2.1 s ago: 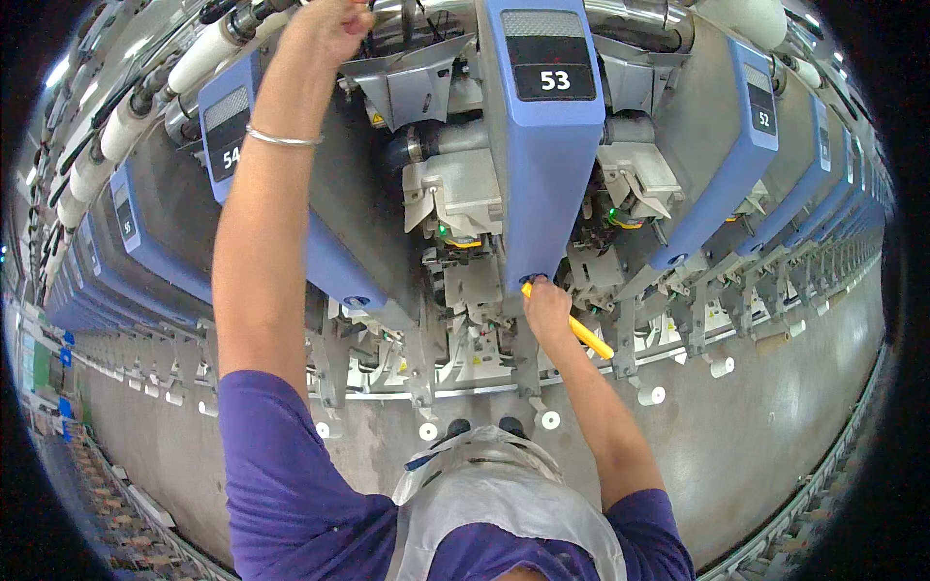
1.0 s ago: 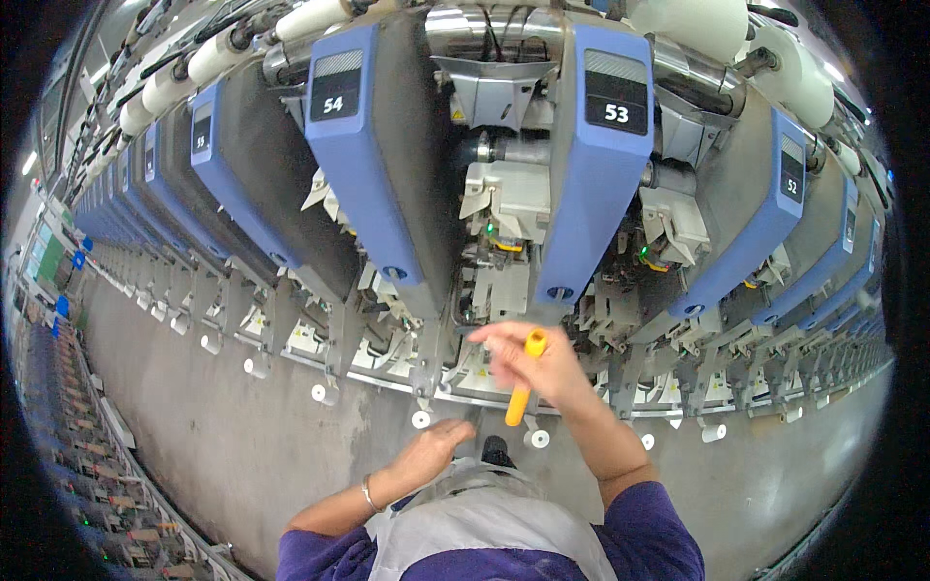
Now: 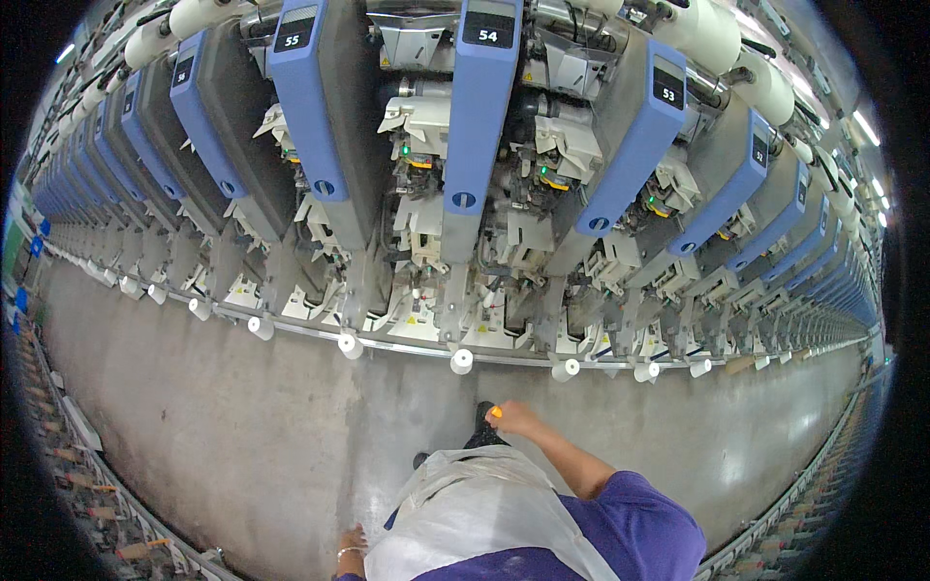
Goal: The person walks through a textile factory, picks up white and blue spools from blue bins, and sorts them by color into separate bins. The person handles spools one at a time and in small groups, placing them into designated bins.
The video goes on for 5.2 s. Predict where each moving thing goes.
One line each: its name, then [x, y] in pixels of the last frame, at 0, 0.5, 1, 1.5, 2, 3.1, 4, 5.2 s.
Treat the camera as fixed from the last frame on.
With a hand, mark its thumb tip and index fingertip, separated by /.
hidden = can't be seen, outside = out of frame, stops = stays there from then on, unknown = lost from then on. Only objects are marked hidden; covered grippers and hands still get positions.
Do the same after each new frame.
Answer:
yellow plastic tube: [496, 413] [510, 414] [519, 395] [421, 341] [320, 368] [112, 309] [27, 249] [77, 215]
left hand: [364, 522]/[360, 526] [373, 485]/[383, 489] [401, 464]/[405, 469] [390, 521]/[405, 522] [209, 484]/[218, 485] [123, 434]/[125, 434] [83, 363]/[84, 364] [58, 150]/[56, 145]
right hand: [486, 417]/[497, 421] [500, 419]/[511, 423] [508, 402]/[513, 404] [394, 356]/[400, 356] [299, 383]/[307, 384] [103, 318]/[108, 321] [23, 245]/[22, 252] [77, 210]/[79, 209]

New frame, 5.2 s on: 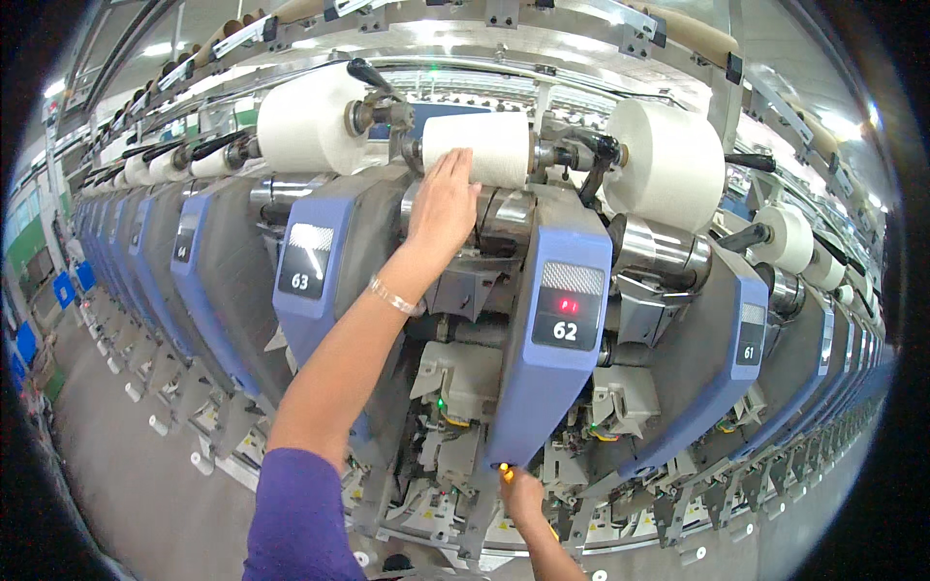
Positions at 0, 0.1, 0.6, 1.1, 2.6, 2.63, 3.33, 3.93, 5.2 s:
yellow plastic tube: [520, 494] [528, 506] [511, 519] [506, 518] [414, 557] [400, 559] [246, 523] [101, 446] [66, 353]
left hand: [476, 184]/[468, 149] [483, 160]/[475, 128] [528, 202]/[532, 162] [507, 163]/[502, 136] outside outside outside [114, 517]/[115, 514] [51, 401]/[53, 404]
right hand: [501, 476]/[511, 474] [498, 478]/[509, 478] [504, 475]/[499, 485] [500, 474]/[498, 480] [402, 557]/[413, 563] [386, 559]/[399, 565] [239, 524]/[250, 525] [100, 447]/[105, 447] [61, 349]/[63, 354]

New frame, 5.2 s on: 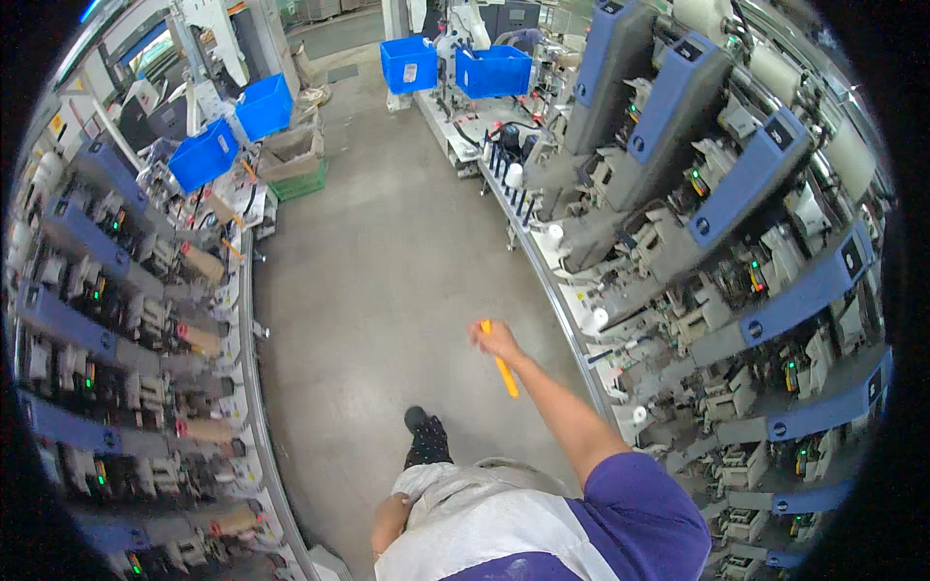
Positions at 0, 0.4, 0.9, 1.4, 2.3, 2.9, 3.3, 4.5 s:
yellow plastic tube: [500, 360] [465, 244] [439, 161] [414, 112] [382, 51] [369, 63] [368, 59] hidden
blue spool with a white yarn band: hidden hidden hidden hidden [336, 59] [332, 44] [331, 34] [339, 23]
left hand: [408, 502]/[407, 497] [354, 368]/[354, 366] [347, 218]/[344, 224] [339, 137]/[337, 141] [326, 60]/[327, 63] [317, 46]/[320, 49] [317, 39]/[321, 41] [339, 22]/[341, 24]
right hand: [475, 330]/[473, 337] [558, 418]/[563, 425] [424, 145]/[427, 152] [459, 178]/[462, 180] [385, 47]/[385, 52] [368, 60]/[369, 65] [361, 58]/[364, 64] [343, 23]/[344, 26]

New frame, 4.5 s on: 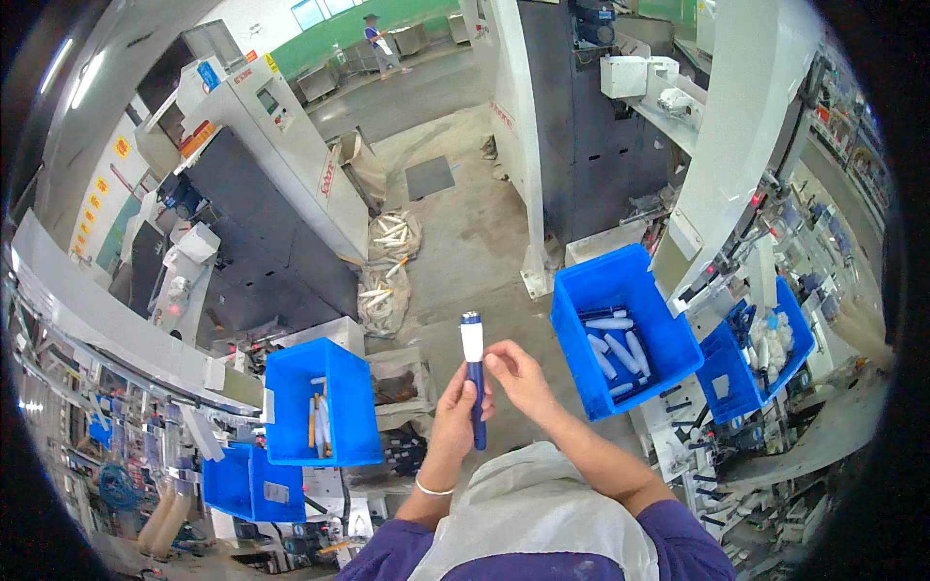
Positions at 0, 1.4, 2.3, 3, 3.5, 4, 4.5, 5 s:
blue spool with a white yarn band: [474, 378] [679, 360] [772, 367] [766, 375] [766, 378] [766, 378] hidden hidden
bunch of white yarn spools: [623, 346] [623, 346] [623, 346] [623, 346] [623, 346] [623, 346] [623, 346] [620, 366]
left hand: [472, 383]/[475, 358] [573, 416]/[576, 426] [659, 345]/[657, 355] [592, 284]/[589, 285] [553, 329]/[551, 338] [502, 442]/[476, 434] [569, 371]/[564, 377] [622, 362]/[619, 349]
right hand: [486, 362]/[487, 355] [672, 415]/[659, 409] [767, 388]/[755, 388] [765, 388]/[758, 392] [743, 355]/[736, 365] [724, 361]/[722, 359] [643, 357]/[643, 361] [638, 375]/[644, 366]

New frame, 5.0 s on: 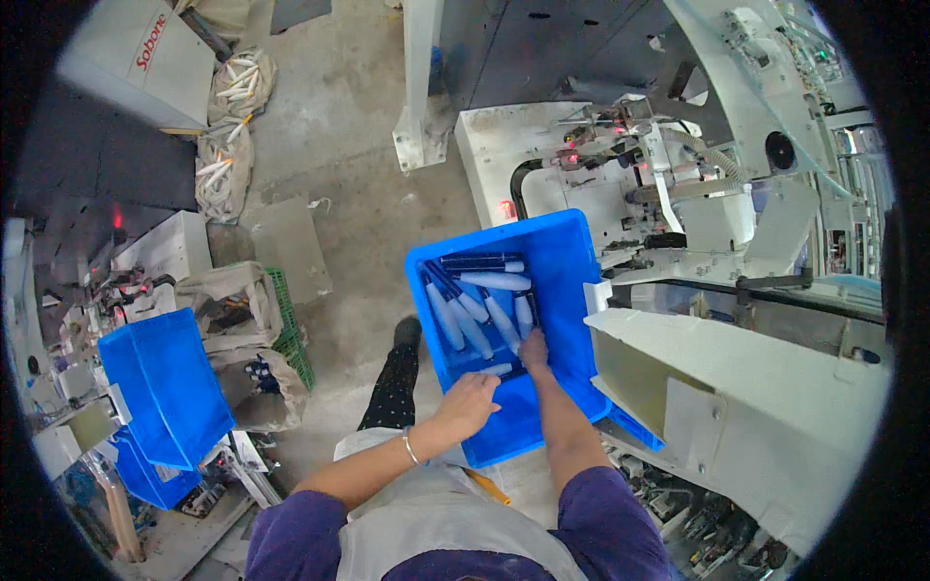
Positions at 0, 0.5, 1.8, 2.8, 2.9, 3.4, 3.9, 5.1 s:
bunch of white yarn spools: [501, 320] [484, 375] [281, 403] [310, 409] [331, 421] [435, 519] [327, 477] [322, 497]
left hand: [497, 405]/[496, 381] [491, 337]/[480, 330] [260, 398]/[252, 383] [340, 428]/[327, 401] [357, 443]/[350, 417] [436, 545]/[451, 521] [258, 519]/[273, 484] [254, 571]/[252, 535]
right hand: [523, 340]/[532, 328] [505, 372]/[492, 363] [533, 303]/[524, 301] [473, 360]/[485, 353] [484, 364]/[497, 358] [434, 528]/[450, 502] [536, 494]/[523, 486] [401, 556]/[380, 537]

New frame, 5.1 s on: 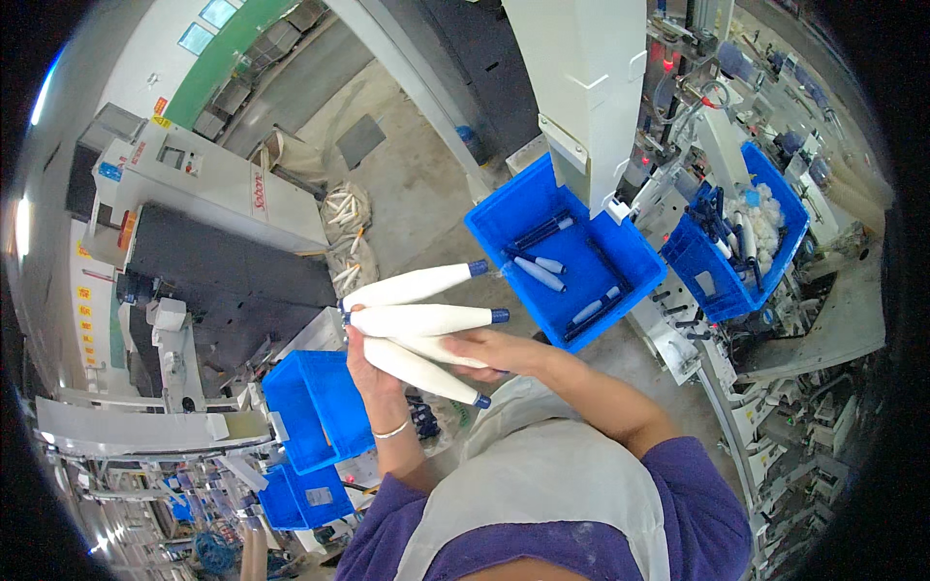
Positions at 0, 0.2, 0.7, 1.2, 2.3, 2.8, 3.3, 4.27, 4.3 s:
bunch of white yarn spools: [417, 330] [389, 330] [404, 324] [367, 339] [378, 313] [454, 58] hidden hidden hidden
left hand: [347, 332]/[357, 307] [322, 350]/[327, 324] [346, 333]/[351, 309] [307, 356]/[310, 335] [368, 311]/[357, 297] [449, 41]/[447, 35] outside [512, 269]/[510, 272] [515, 269]/[514, 272]
right hand: [464, 350]/[459, 363] [559, 332]/[566, 343] [474, 352]/[477, 331] [594, 296]/[597, 293] [666, 334]/[671, 311] [675, 377]/[683, 371] [604, 399]/[610, 395] [658, 406]/[657, 399] [658, 410]/[657, 404]

